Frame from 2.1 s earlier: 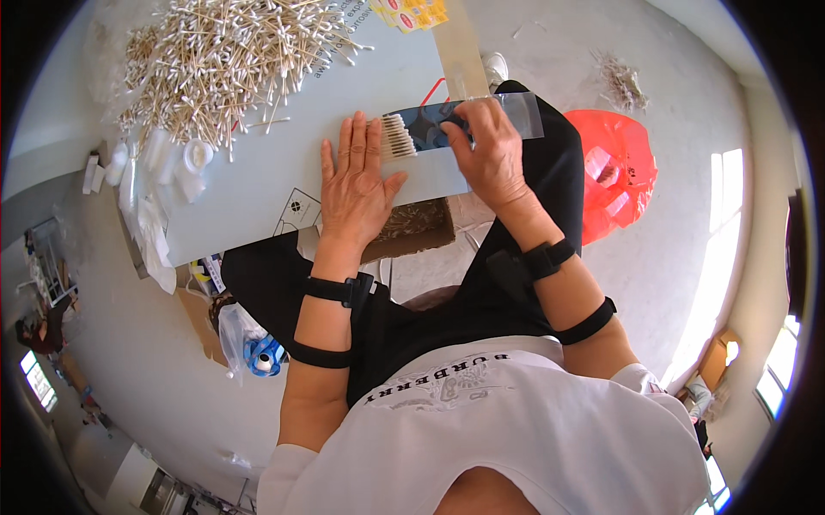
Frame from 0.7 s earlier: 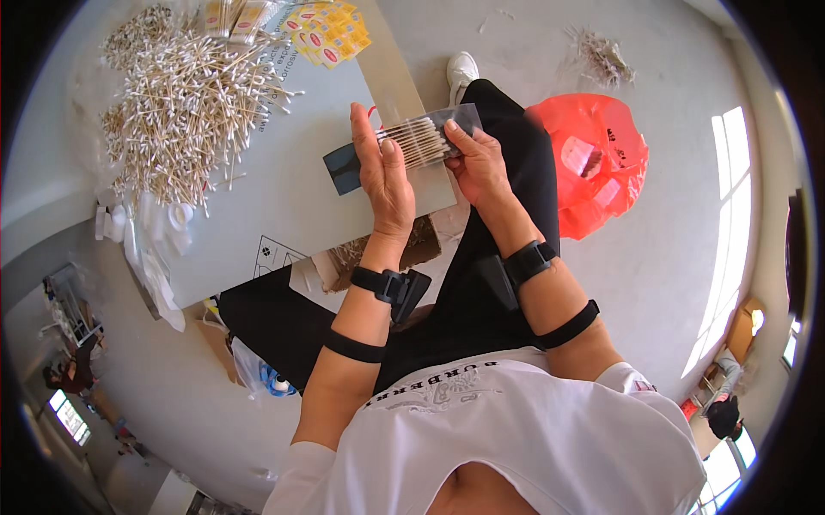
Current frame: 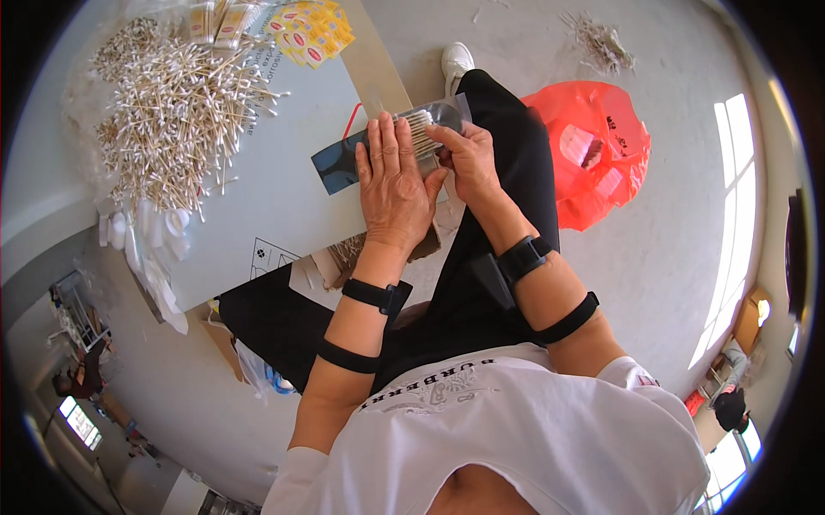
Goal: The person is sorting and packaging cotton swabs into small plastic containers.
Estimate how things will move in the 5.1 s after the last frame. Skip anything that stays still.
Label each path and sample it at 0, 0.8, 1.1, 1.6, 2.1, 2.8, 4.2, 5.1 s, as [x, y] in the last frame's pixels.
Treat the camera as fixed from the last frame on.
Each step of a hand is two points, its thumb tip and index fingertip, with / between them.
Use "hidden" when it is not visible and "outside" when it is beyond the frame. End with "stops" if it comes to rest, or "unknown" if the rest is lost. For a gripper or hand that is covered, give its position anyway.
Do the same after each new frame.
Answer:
dark blue flat card: [346, 162] [359, 158] [358, 156] [353, 157] [354, 158] [380, 158] [321, 182] [321, 182]
small clear plastic bag: [446, 116] [444, 123] [443, 121] [442, 121] [442, 120] [442, 120] [431, 128] [431, 128]
aligned bunch of cotton swabs: [418, 133] [406, 138] [405, 136] [407, 137] [406, 137] [412, 135] [380, 145] [380, 145]
wooden cotton swab: hidden hidden hidden hidden hidden hidden [240, 184] [288, 203]
left hand: [439, 169]/[401, 119] [317, 61]/[302, 46] [318, 61]/[302, 51] [326, 90]/[310, 84] [333, 100]/[316, 95] [372, 150]/[361, 135] [237, 188]/[226, 181] [262, 192]/[252, 195]
right hand: [430, 125]/[430, 131] [443, 119]/[442, 132] [437, 124]/[436, 131] [434, 120]/[438, 131] [432, 120]/[435, 131] [430, 122]/[430, 127] [320, 180]/[319, 167] [311, 187]/[309, 185]

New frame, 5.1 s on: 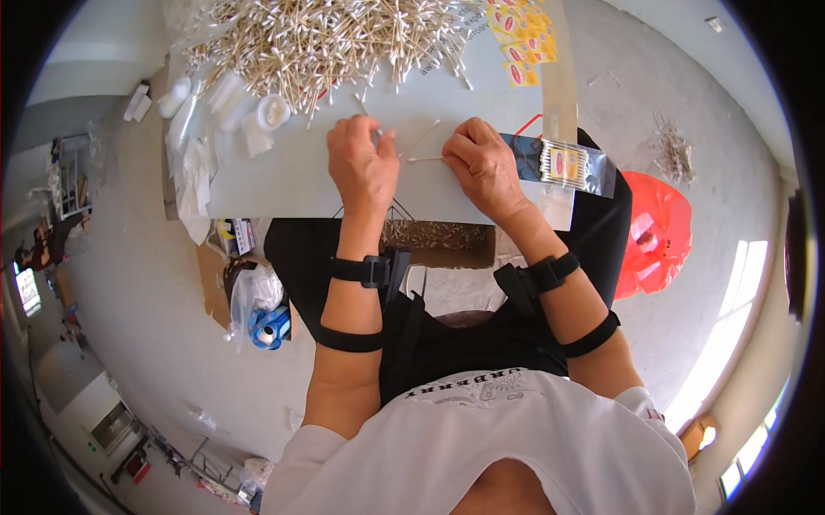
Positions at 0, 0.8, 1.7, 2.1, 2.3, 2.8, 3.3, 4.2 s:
wooden cotton swab: [427, 160] [477, 140] [478, 150] stops
wooden cotton swab: hidden hidden [454, 84] [451, 93] [456, 105] [458, 118] [458, 139] hidden
left hand: [388, 134]/[376, 132] [452, 152]/[449, 147] [455, 150]/[440, 120] [455, 150]/[439, 120] [455, 150]/[436, 120] [458, 148]/[440, 116] [455, 165]/[441, 128] [451, 156]/[439, 119]
right hand: [451, 157]/[454, 154] [460, 76]/[471, 71] [465, 108]/[472, 100] [463, 98]/[462, 83] [472, 106]/[476, 98] [477, 99]/[483, 98] [473, 102]/[479, 100] [448, 99]/[460, 91]

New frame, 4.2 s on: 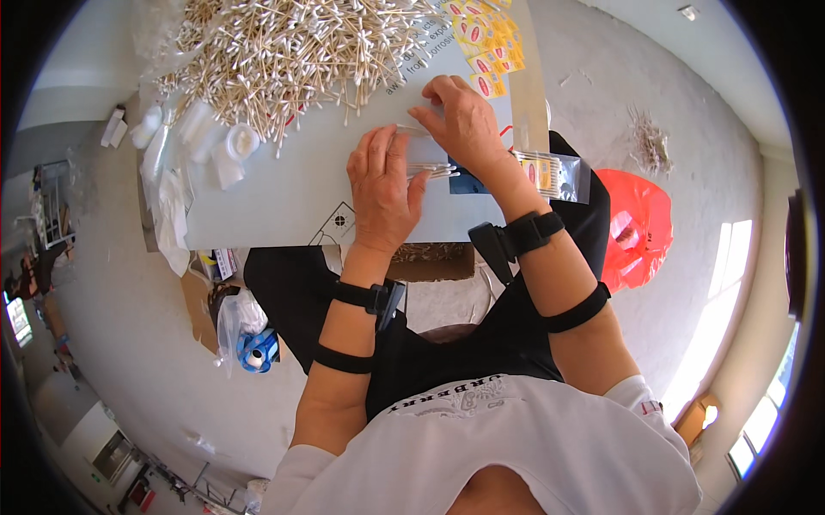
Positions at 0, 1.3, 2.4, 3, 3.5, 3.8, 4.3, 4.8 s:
wooden cotton swab: [412, 129] [408, 133] [412, 137] [420, 149] stops
small bunch of cotton swabs: hidden [404, 106] [415, 128] [419, 143] stops
broken cotton swab: hidden hidden hidden hidden [448, 169] [429, 264] hidden hidden
left hand: [422, 174]/[408, 138] [355, 99]/[385, 71] [372, 132]/[394, 113] [371, 117]/[381, 91] [367, 104]/[370, 80] [367, 85]/[363, 73] [375, 108]/[378, 99] [363, 128]/[378, 107]
right hand: [417, 117]/[429, 107] [432, 111]/[441, 112] [449, 125]/[445, 112] [408, 80]/[420, 73] [454, 172]/[460, 175] [445, 255]/[453, 249] [444, 124]/[451, 123] [436, 113]/[424, 92]

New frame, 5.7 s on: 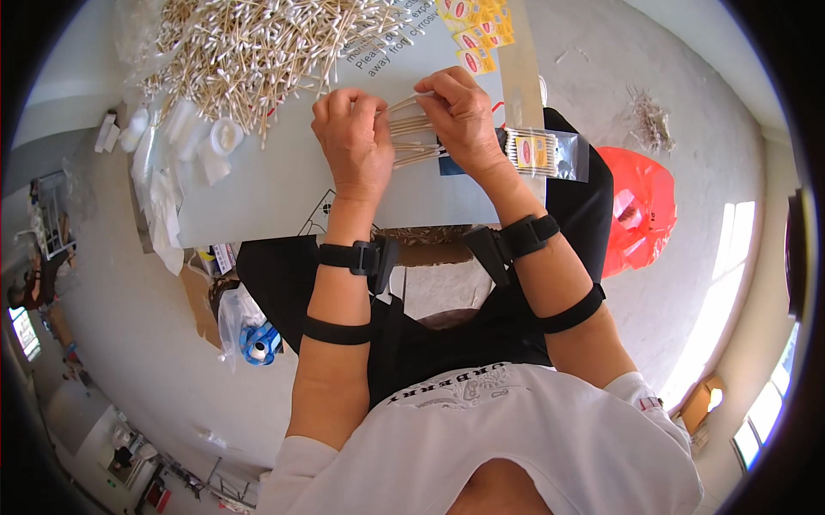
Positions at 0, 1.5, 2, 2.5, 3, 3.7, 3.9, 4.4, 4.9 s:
pair of cotton swabs: [405, 103] [403, 120] [403, 120] hidden hidden hidden hidden hidden hidden
left hand: [373, 116]/[379, 102] [334, 94]/[331, 98] [360, 89]/[359, 92] [409, 112]/[403, 100] [420, 103]/[406, 85] [428, 104]/[418, 87] [457, 149]/[429, 103] [462, 163]/[429, 110] [459, 152]/[440, 105]
right hand: [424, 96]/[420, 83] [437, 188]/[446, 181] [430, 98]/[430, 78] [439, 104]/[432, 85] [450, 97]/[449, 75] [454, 103]/[454, 80] [462, 118]/[454, 92] [461, 134]/[445, 110] [464, 132]/[453, 109]

